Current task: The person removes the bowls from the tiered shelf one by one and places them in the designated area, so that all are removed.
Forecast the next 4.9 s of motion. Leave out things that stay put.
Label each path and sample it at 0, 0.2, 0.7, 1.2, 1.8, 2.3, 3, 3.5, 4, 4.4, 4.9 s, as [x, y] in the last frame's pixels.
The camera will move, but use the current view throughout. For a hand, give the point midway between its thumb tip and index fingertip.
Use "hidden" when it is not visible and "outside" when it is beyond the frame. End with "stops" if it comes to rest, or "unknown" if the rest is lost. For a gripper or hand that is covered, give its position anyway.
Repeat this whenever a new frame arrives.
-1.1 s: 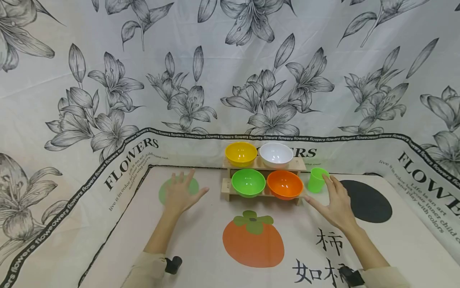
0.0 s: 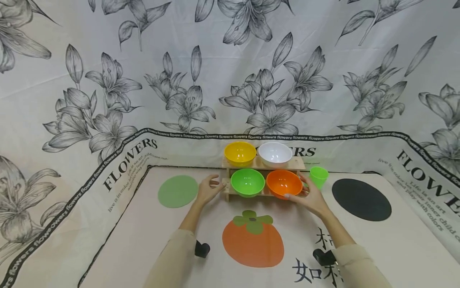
orange plastic bowl: [284, 184] [284, 184] [284, 184] [284, 184] [285, 186] [288, 192] [285, 208] [272, 214] [257, 215] [248, 216] [239, 220]
right hand: [299, 182] [298, 183] [296, 184] [296, 184] [297, 187] [301, 192] [297, 209] [285, 215] [270, 215] [260, 216] [252, 219]

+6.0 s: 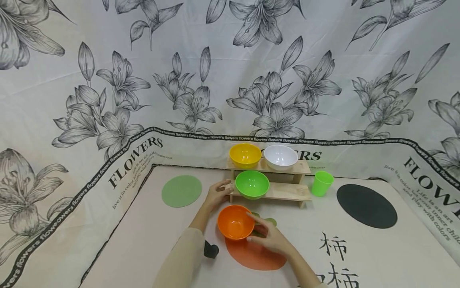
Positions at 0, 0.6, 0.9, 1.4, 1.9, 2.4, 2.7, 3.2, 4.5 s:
green plastic bowl: [252, 185] [252, 185] [252, 185] [252, 184] [253, 185] [255, 186] [259, 189] [267, 196] [272, 221]
right hand: [254, 224] [276, 192] [271, 183] [266, 184] [265, 185] [267, 187] [272, 191] [280, 198] [287, 222]

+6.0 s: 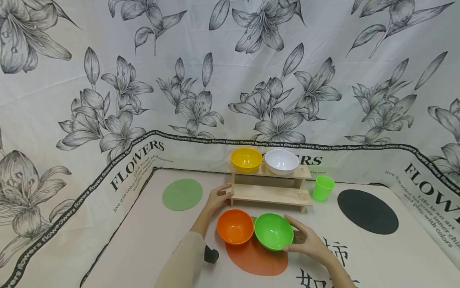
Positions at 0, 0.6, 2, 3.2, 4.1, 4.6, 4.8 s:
white plastic bowl: [281, 162] [281, 162] [282, 162] [284, 165] [288, 178] [289, 187] [291, 190]
right hand: [291, 228] [303, 193] [293, 160] [295, 166] [300, 180] [302, 189] [302, 192]

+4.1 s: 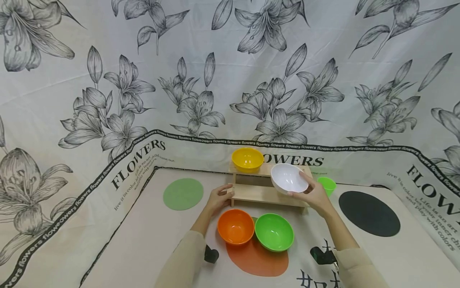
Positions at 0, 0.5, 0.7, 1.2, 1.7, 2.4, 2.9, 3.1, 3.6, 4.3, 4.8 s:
white plastic bowl: [289, 179] [291, 188] [292, 191] [294, 198] [299, 206] [305, 213] [309, 216] [311, 218] [312, 223] [308, 227] [309, 228]
right hand: [302, 181] [303, 190] [304, 193] [306, 200] [311, 208] [318, 216] [323, 219] [325, 221] [325, 226] [323, 230] [323, 231]

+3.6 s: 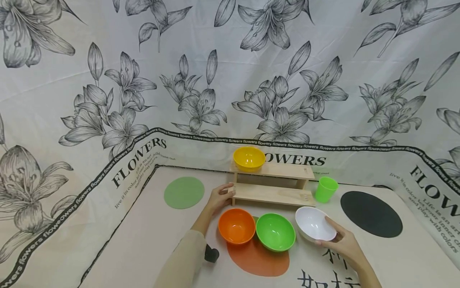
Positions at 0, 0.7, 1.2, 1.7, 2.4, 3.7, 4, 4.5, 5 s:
right hand: [326, 226] [325, 230] [325, 231] [333, 210] [317, 188] [284, 163] [279, 160] [270, 160] [263, 163]

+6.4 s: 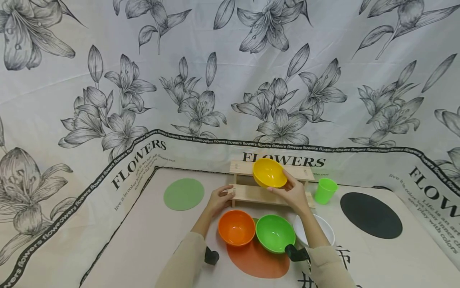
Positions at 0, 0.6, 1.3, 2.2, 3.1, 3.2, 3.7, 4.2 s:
yellow plastic bowl: [270, 174] [279, 185] [295, 198] [318, 209] [339, 214] [342, 214] [350, 220] [354, 227]
right hand: [284, 177] [293, 189] [309, 201] [333, 212] [355, 218] [357, 219] [367, 224] [371, 229]

